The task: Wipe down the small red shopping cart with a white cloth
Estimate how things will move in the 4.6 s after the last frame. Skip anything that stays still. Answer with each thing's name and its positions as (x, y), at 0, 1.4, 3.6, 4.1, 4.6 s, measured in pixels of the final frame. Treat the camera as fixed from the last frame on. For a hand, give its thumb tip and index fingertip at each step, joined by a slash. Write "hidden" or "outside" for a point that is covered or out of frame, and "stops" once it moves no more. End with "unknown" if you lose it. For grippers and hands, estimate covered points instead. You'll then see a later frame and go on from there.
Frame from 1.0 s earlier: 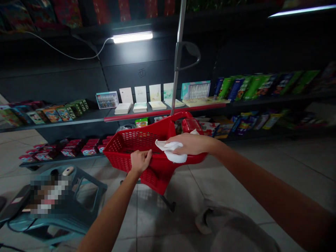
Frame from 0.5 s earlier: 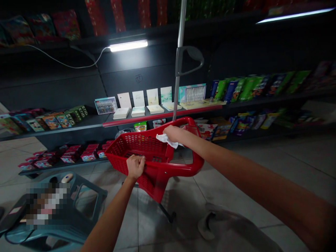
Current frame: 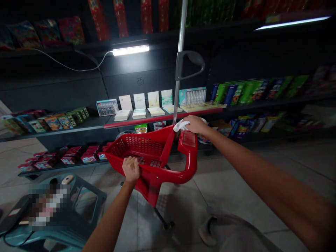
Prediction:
small red shopping cart: (149, 157) (147, 150) (139, 159) (141, 158) (135, 154)
white cloth: (181, 126) (180, 135) (176, 128) (165, 142) (154, 157)
left hand: (137, 160)/(137, 167) (160, 164)/(153, 172) (102, 170)/(107, 172) (89, 161)/(92, 156) (145, 175)/(148, 165)
right hand: (188, 125)/(183, 125) (184, 136)/(180, 132) (177, 125)/(173, 119) unknown

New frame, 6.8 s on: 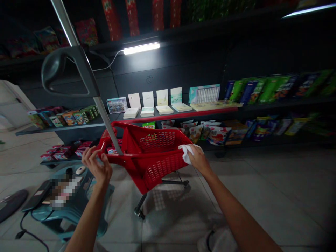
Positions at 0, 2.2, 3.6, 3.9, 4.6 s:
small red shopping cart: (151, 154) (157, 152) stops
white cloth: (186, 153) hidden (142, 181) (145, 190) (153, 183)
left hand: (103, 157)/(102, 154) (154, 150)/(146, 153) stops

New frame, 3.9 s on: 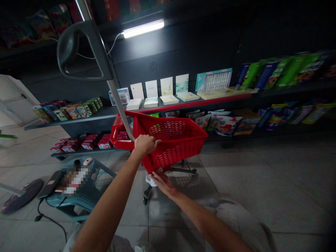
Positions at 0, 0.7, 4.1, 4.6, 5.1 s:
small red shopping cart: (164, 141) (163, 141) (162, 141) (158, 144) (158, 146)
white cloth: (151, 180) (159, 173) hidden (197, 142) (188, 157)
left hand: (162, 140)/(151, 144) (160, 139)/(150, 143) (156, 140)/(146, 143) (152, 141)/(143, 145) (137, 135)/(136, 135)
right hand: (154, 178)/(149, 177) (160, 173)/(156, 171) unknown

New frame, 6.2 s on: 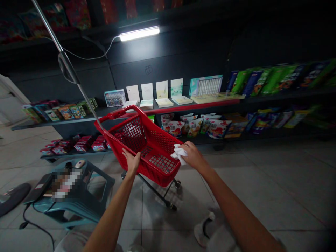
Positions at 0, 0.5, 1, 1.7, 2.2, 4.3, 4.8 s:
small red shopping cart: (144, 147) (148, 147) (152, 149) (155, 147) (155, 146) hidden hidden
white cloth: (179, 153) (181, 152) (188, 152) (173, 189) (174, 188) (176, 186) (186, 175)
right hand: (182, 153)/(177, 148) (187, 150)/(182, 143) (198, 153)/(197, 149) (170, 191)/(168, 191) (172, 188)/(175, 184) (176, 184)/(177, 182) (190, 169)/(192, 167)

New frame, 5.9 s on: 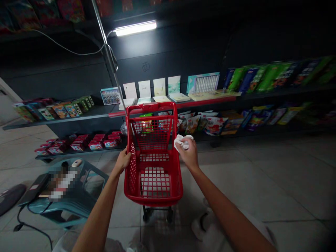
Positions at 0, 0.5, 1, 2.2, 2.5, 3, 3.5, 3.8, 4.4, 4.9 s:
small red shopping cart: (153, 157) (151, 160) (150, 155) (152, 153) (152, 153) (155, 157) (159, 160) (161, 160) (160, 160) (159, 162)
white cloth: (182, 142) (184, 145) (178, 156) (177, 164) (183, 151) (182, 154) (166, 123) (165, 115) (145, 141) (140, 123)
left hand: (131, 155)/(134, 147) (128, 149)/(130, 145) (128, 147)/(128, 146) (131, 146)/(130, 146) (133, 146)/(131, 147) (136, 145)/(132, 144) (136, 142)/(135, 138) (137, 143)/(136, 140) stops
right hand: (178, 143)/(181, 142) (183, 144)/(183, 145) (179, 151)/(180, 152) (177, 166)/(175, 162) (182, 155)/(181, 151) (183, 165)/(177, 157) (172, 129)/(168, 122) (163, 120)/(162, 115) (147, 144)/(143, 143) (141, 127)/(138, 125)

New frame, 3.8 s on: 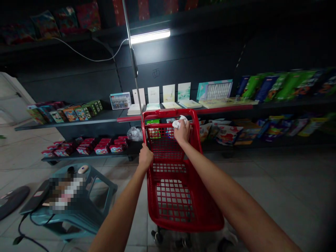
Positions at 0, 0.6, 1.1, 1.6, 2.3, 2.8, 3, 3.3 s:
white cloth: (179, 122) (154, 149) (152, 130) (157, 155) (166, 158) (170, 125) (172, 154) (172, 147)
right hand: (177, 127)/(176, 122) (157, 152)/(153, 151) (152, 134)/(149, 131) (153, 151)/(153, 147) (169, 159)/(166, 158) (176, 129)/(172, 125) (173, 155)/(170, 151) (171, 145)/(173, 141)

